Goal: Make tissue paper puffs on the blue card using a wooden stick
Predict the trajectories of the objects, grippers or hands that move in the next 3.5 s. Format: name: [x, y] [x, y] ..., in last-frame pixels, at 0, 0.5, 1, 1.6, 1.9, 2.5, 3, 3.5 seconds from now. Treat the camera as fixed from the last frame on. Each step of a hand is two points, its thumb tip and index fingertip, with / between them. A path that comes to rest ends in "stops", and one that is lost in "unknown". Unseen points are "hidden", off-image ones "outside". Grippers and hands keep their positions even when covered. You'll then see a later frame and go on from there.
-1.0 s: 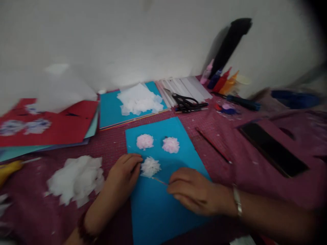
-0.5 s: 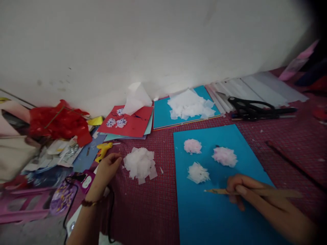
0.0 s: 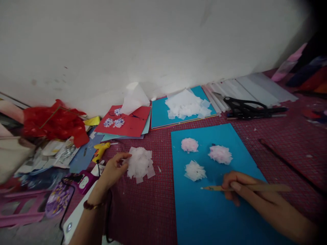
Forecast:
wooden stick: [243, 189] [243, 185] [236, 186] [231, 178] [245, 186] [231, 215] [247, 182] [244, 184]
small white tissue square: hidden [146, 171] [195, 180] [199, 184] [198, 182] hidden hidden hidden
left hand: [129, 162]/[130, 156] [147, 167]/[143, 170] [193, 180]/[189, 184] [196, 182]/[192, 187] [196, 177]/[191, 180] [185, 159]/[187, 157] [184, 172]/[190, 164] [143, 161]/[144, 160]
right hand: [228, 181]/[227, 194] [230, 180]/[227, 190] [228, 184]/[224, 190] [226, 176]/[220, 179] [232, 182]/[228, 188] [221, 207]/[215, 203] [237, 174]/[232, 185] [231, 177]/[227, 188]

